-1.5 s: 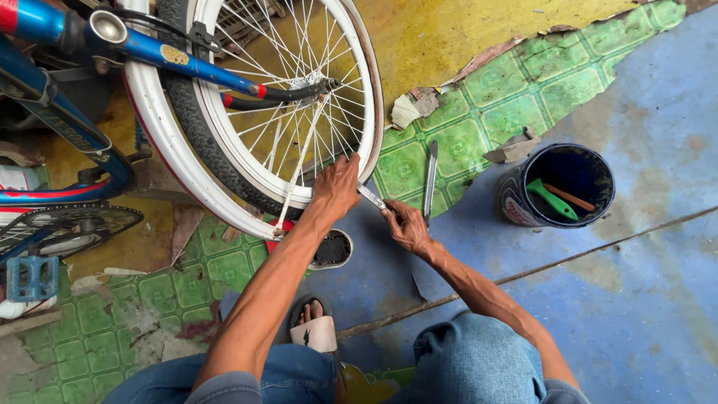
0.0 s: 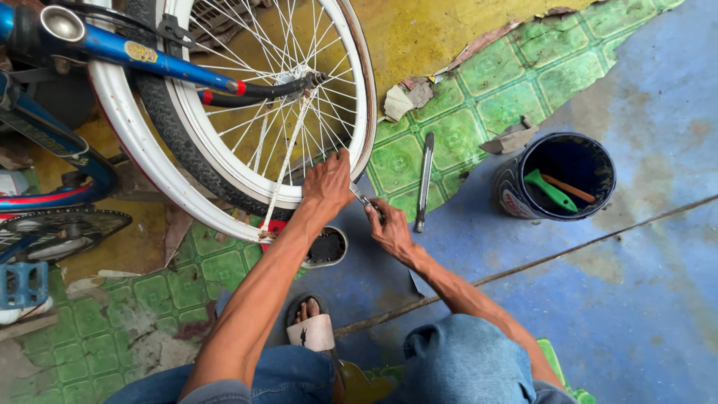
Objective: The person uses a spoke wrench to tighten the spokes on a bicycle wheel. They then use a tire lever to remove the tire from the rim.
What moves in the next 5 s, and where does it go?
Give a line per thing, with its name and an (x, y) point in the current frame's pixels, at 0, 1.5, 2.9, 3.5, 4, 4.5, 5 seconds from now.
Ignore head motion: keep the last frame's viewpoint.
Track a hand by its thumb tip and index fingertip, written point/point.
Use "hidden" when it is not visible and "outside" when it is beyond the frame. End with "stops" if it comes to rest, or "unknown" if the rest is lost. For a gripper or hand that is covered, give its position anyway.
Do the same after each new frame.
metal tire lever: (367, 203) (375, 193) (364, 212) (359, 167) (369, 131) (380, 194) (372, 200)
white-rimmed bicycle wheel with tire: (269, 88) (258, 97) (266, 92) (262, 97) (254, 95) (258, 97) (262, 95)
left hand: (350, 195)/(341, 152) (334, 203)/(324, 173) (340, 195)/(337, 163) (336, 199)/(335, 174) (322, 207)/(318, 185) (336, 207)/(321, 177) (342, 200)/(334, 172)
right hand: (367, 205)/(369, 201) (381, 202)/(379, 189) (364, 214)/(362, 199) (361, 175)/(376, 171) (387, 132)/(391, 136) (390, 203)/(385, 191) (380, 212)/(376, 195)

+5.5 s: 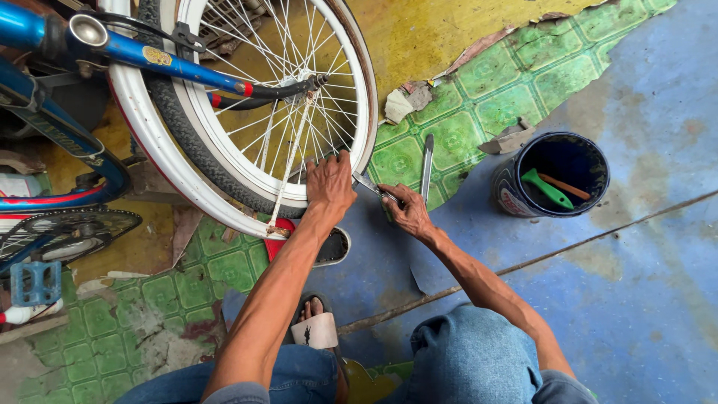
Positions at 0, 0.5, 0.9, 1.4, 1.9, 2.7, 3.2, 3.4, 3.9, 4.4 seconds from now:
metal tire lever: (376, 189) (365, 203) (357, 211) (355, 217) (353, 209) (351, 155) (389, 174) (382, 196) (368, 198) (366, 201)
left hand: (352, 194)/(341, 159) (336, 204)/(331, 167) (337, 208)/(322, 159) (335, 205)/(320, 158) (327, 207)/(319, 160) (328, 210)/(327, 177) (347, 207)/(342, 168) (336, 197)/(327, 171) (344, 197)/(338, 153) (345, 202)/(340, 152)
right hand: (382, 198)/(377, 184) (371, 210)/(367, 197) (360, 222)/(360, 207) (355, 225)/(353, 212) (356, 222)/(357, 206) (361, 151)/(360, 158) (404, 185)/(399, 185) (386, 206)/(379, 189) (382, 212)/(377, 197) (375, 215)/(371, 195)

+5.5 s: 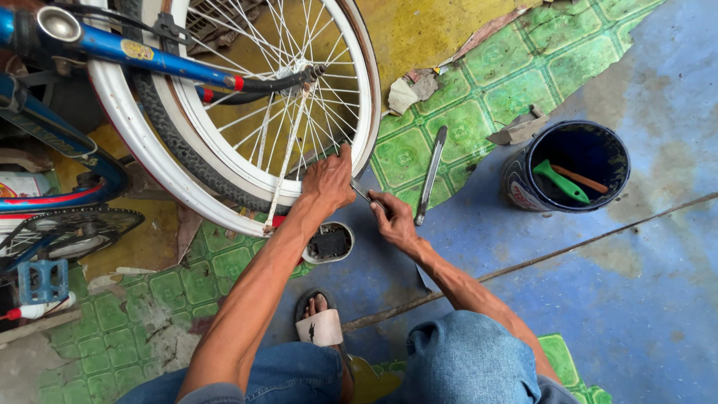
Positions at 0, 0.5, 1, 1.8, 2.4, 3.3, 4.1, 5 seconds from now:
metal tire lever: (367, 196) (364, 201) (363, 196) (382, 195) (381, 193) (377, 198) (349, 217) (343, 223)
left hand: (339, 193)/(338, 149) (347, 195)/(337, 155) (342, 194)/(336, 150) (351, 181)/(350, 155) (346, 199)/(341, 170) (347, 192)/(341, 164) (316, 203)/(316, 193) (327, 205)/(320, 181)
right hand: (372, 203)/(370, 190) (366, 206)/(365, 195) (369, 203)/(368, 193) (391, 203)/(389, 195) (392, 206)/(392, 199) (387, 209)/(388, 201) (359, 229)/(359, 219) (343, 227)/(345, 215)

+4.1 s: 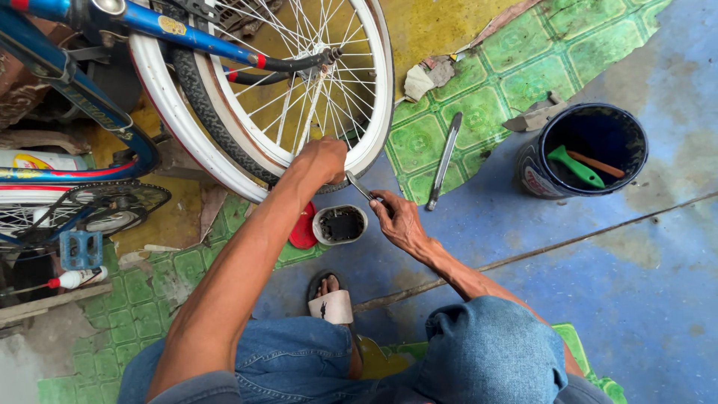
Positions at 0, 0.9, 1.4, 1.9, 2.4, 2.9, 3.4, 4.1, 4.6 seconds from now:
metal tire lever: (363, 191) (357, 196) (360, 173) (367, 128) (362, 100) (364, 99) (380, 102) (391, 172) (389, 168)
left hand: (332, 177)/(333, 167) (343, 180)/(337, 157) (333, 188)/(331, 170) (331, 181)/(330, 170) (333, 180)/(331, 171) (339, 180)/(336, 174) (342, 187)/(337, 174) (364, 164)/(356, 137) (336, 184)/(332, 174)
right hand: (372, 202)/(372, 193) (357, 200)/(359, 189) (372, 183)/(373, 174) (357, 156)/(362, 153) (352, 149)/(353, 137) (352, 136)/(365, 134) (352, 134)/(373, 138) (388, 171)/(409, 183) (389, 174)/(402, 169)

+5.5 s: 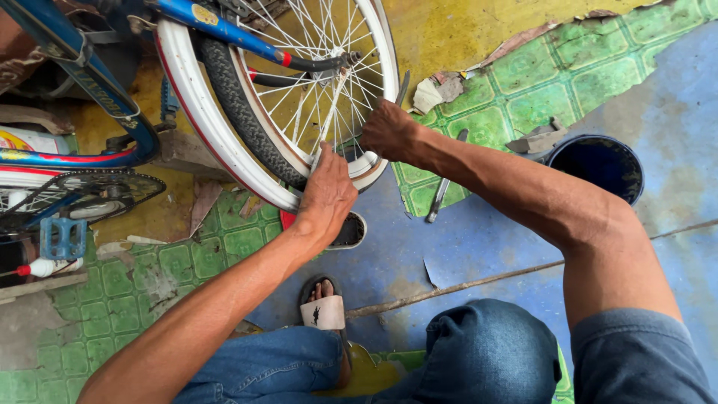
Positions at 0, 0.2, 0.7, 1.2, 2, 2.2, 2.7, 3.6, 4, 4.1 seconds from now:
metal tire lever: (395, 107) (393, 101) (397, 66) (427, 105) (395, 193) (393, 194) (388, 193) stops
left hand: (338, 188)/(330, 180) (336, 188)/(329, 184) (334, 192)/(330, 189) (376, 185)/(376, 155) (354, 187)/(351, 163) (353, 182)/(350, 166) (361, 184)/(352, 179) stops
right hand: (381, 145)/(397, 143) (384, 148)/(398, 147) (374, 151)/(405, 123) (437, 111)/(442, 129) (407, 206)/(404, 195) (402, 210)/(400, 195) (395, 206)/(394, 190) (386, 198)/(387, 181) stops

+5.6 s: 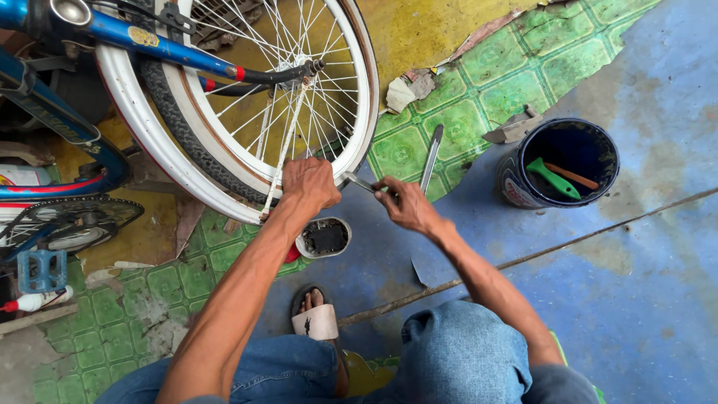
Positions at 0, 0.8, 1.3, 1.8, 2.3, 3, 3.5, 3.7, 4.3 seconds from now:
metal tire lever: (366, 185) (349, 200) (348, 196) (346, 174) (340, 150) (388, 176) (372, 190) (368, 184) (366, 188)
left hand: (319, 194)/(319, 188) (326, 197)/(323, 193) (329, 197)/(325, 191) (321, 201)/(320, 184) (314, 183)/(312, 182) (344, 194)/(335, 164) (342, 177)/(332, 158) (339, 178)/(331, 164) (343, 183)/(335, 161)
right hand: (377, 194)/(374, 191) (351, 206)/(353, 196) (350, 203)/(351, 194) (358, 175)/(368, 173) (347, 151)/(351, 153) (395, 192)/(389, 174) (383, 205)/(378, 186) (377, 198)/(373, 180) (377, 201)/(372, 183)

